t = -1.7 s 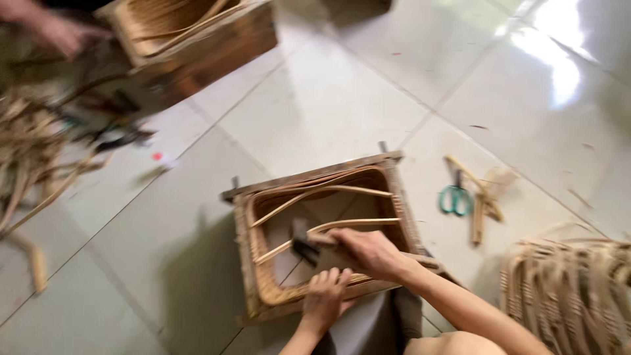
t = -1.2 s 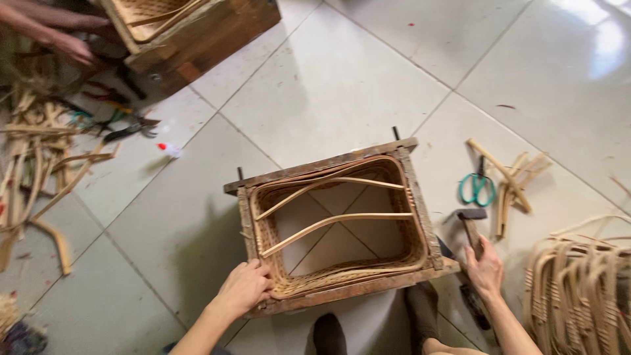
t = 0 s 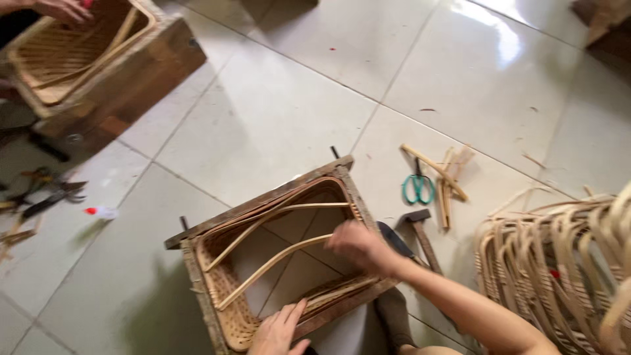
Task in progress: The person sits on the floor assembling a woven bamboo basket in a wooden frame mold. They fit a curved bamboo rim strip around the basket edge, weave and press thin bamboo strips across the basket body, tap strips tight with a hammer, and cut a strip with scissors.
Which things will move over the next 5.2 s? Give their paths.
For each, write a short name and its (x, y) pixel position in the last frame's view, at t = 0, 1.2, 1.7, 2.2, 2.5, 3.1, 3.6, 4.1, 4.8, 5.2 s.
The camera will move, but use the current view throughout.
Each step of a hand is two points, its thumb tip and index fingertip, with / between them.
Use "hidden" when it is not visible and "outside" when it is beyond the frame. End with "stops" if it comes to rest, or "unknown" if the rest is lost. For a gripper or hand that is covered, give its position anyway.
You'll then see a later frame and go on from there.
short bamboo strip: (436, 170) (358, 228) (336, 249) (340, 248) (343, 249) (340, 252) (337, 236) stops
short bamboo strip: hidden hidden hidden hidden hidden hidden (449, 182) (449, 167) (325, 269) (327, 267)
left hand: (301, 339)/(302, 302) (345, 312)/(330, 295) (345, 311)/(330, 291) (303, 220)/(293, 206) (291, 201)/(290, 195) (288, 203)/(284, 199) (321, 341)/(308, 312) (333, 335)/(318, 310) (333, 331)/(316, 317) (317, 288)/(297, 270)
right hand: (345, 246)/(337, 240) (338, 152)/(333, 153) (320, 178)/(319, 187) (318, 191)/(322, 194) (316, 196)/(323, 197) (317, 208)/(319, 200) (439, 209)/(448, 205) (470, 161)/(473, 167) (300, 205)/(302, 209) (298, 210)/(301, 217)

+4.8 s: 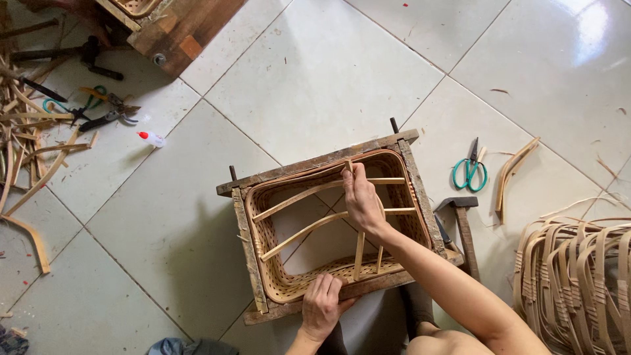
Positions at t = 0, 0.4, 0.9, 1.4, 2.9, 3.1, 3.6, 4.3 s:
short bamboo strip: (361, 240) (362, 238) (364, 237) (361, 237) (354, 219) stops
left hand: (355, 300)/(341, 283) (348, 257)/(330, 235) (318, 174)/(317, 170) (316, 174)/(315, 170) (334, 304)/(323, 284) (334, 306)/(322, 288) (333, 289)/(314, 271) (299, 180)/(298, 174)
right hand: (347, 171)/(346, 176) (342, 176)/(342, 184) (344, 186)/(346, 188) (338, 189)/(339, 187) (329, 168)/(322, 177) (327, 175)/(322, 182) (317, 183)/(320, 185) (314, 195)/(315, 185)

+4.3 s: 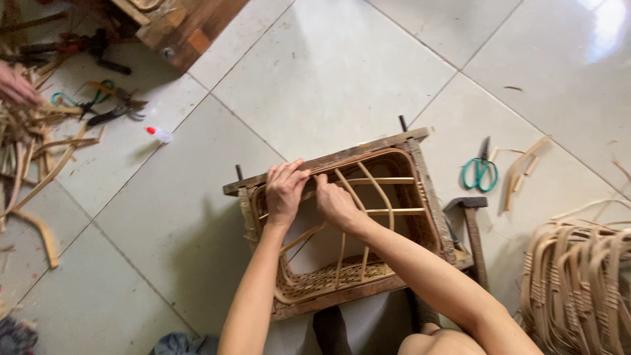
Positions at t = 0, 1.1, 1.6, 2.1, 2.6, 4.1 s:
wooden-handled hammer: (474, 237) (474, 237) (474, 237) (474, 237) (479, 232) (355, 173)
short bamboo strip: (343, 240) (342, 217) stops
short bamboo strip: (518, 166) (320, 176) (322, 243) (323, 239) (318, 226) (318, 226)
left hand: (306, 177)/(305, 172) (279, 182)/(278, 177) (282, 182)/(281, 176) (281, 183)/(280, 177) (268, 260)/(244, 236) (278, 263)/(263, 246)
right hand: (321, 193)/(322, 182) (323, 181)/(315, 173) (299, 187)/(300, 189) (293, 195)/(301, 191) (468, 222)/(483, 209) (370, 190)/(357, 161)

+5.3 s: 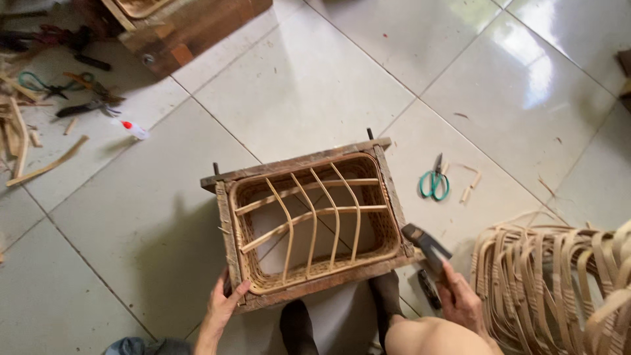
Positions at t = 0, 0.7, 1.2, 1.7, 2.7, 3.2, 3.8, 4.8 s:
wooden-handled hammer: (438, 262) (371, 282) (337, 285) (279, 289) (336, 162) (440, 207) (427, 221) (346, 171)
left hand: (245, 282)/(231, 264) (246, 281)/(234, 262) (248, 278)/(234, 259) (218, 268)/(234, 258) (224, 238)/(224, 230) (229, 201)/(227, 180) (234, 198)/(227, 181) (227, 206)/(240, 178)
right hand: (439, 281)/(440, 255) (392, 304)/(374, 276) (362, 299)/(342, 276) (309, 294)/(283, 277) (349, 182)/(344, 159) (435, 224)/(440, 213) (422, 237)/(430, 226) (355, 195)/(352, 169)

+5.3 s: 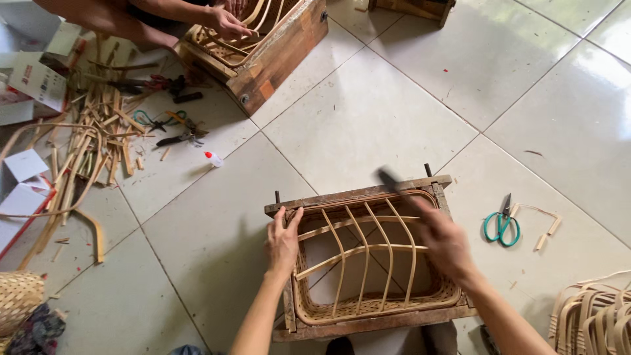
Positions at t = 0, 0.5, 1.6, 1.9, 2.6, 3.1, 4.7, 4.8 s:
wooden-handled hammer: (409, 200) (515, 232) stops
wooden frame mold with woven basket: (371, 257) (371, 268) (370, 278) (370, 278) (373, 266) stops
short bamboo strip: (414, 248) (414, 248) (414, 248) (414, 248) (414, 248) (416, 258) (440, 267) (485, 252)
short bamboo strip: (390, 249) (390, 249) (390, 249) (390, 249) (390, 249) (390, 249) (437, 269) (485, 253)
short bamboo strip: (367, 251) (367, 251) (367, 251) (367, 251) (367, 251) (367, 251) (436, 265) (484, 249)
short bamboo strip: (343, 257) (343, 257) (343, 257) (343, 257) (343, 257) (343, 257) (436, 260) (484, 249)
left hand: (290, 233)/(299, 211) (278, 286)/(280, 273) (277, 302)/(268, 284) (275, 304)/(267, 283) (286, 236)/(282, 222) (309, 228)/(308, 222) (324, 225)/(322, 219) (339, 222)/(340, 217)
right hand: (420, 226)/(418, 204) (511, 258)/(529, 247) (467, 264)/(462, 241) (470, 264)/(461, 238) (442, 218)/(441, 212) (393, 226)/(396, 224) (418, 220)/(409, 223) (467, 212)/(461, 216)

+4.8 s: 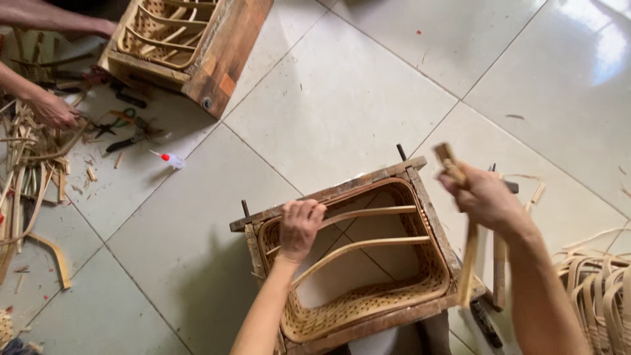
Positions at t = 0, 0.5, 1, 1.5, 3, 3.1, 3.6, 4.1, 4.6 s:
green-handled scissors: (492, 170) (492, 170) (492, 170) (492, 170) (498, 206) (480, 202) (412, 201) (396, 198) (397, 196)
short bamboo strip: (470, 237) (482, 261) (475, 254) hidden (492, 261) stops
short bamboo strip: (470, 237) (482, 261) (475, 254) hidden (478, 275) stops
short bamboo strip: (470, 237) (483, 261) (476, 253) hidden hidden hidden hidden hidden hidden
short bamboo strip: (470, 237) (493, 252) (476, 248) hidden hidden hidden hidden hidden hidden
left hand: (318, 212)/(317, 207) (322, 211)/(323, 204) (321, 219)/(325, 210) (324, 238)/(331, 214) (326, 243)/(330, 217) stops
right hand: (449, 188)/(443, 192) (458, 236)/(465, 233) (459, 234)/(463, 225) (442, 246)/(442, 226) (468, 221)/(468, 204) (448, 219)/(450, 198) (402, 213)/(403, 185) (388, 207)/(385, 182) (385, 203)/(385, 187)

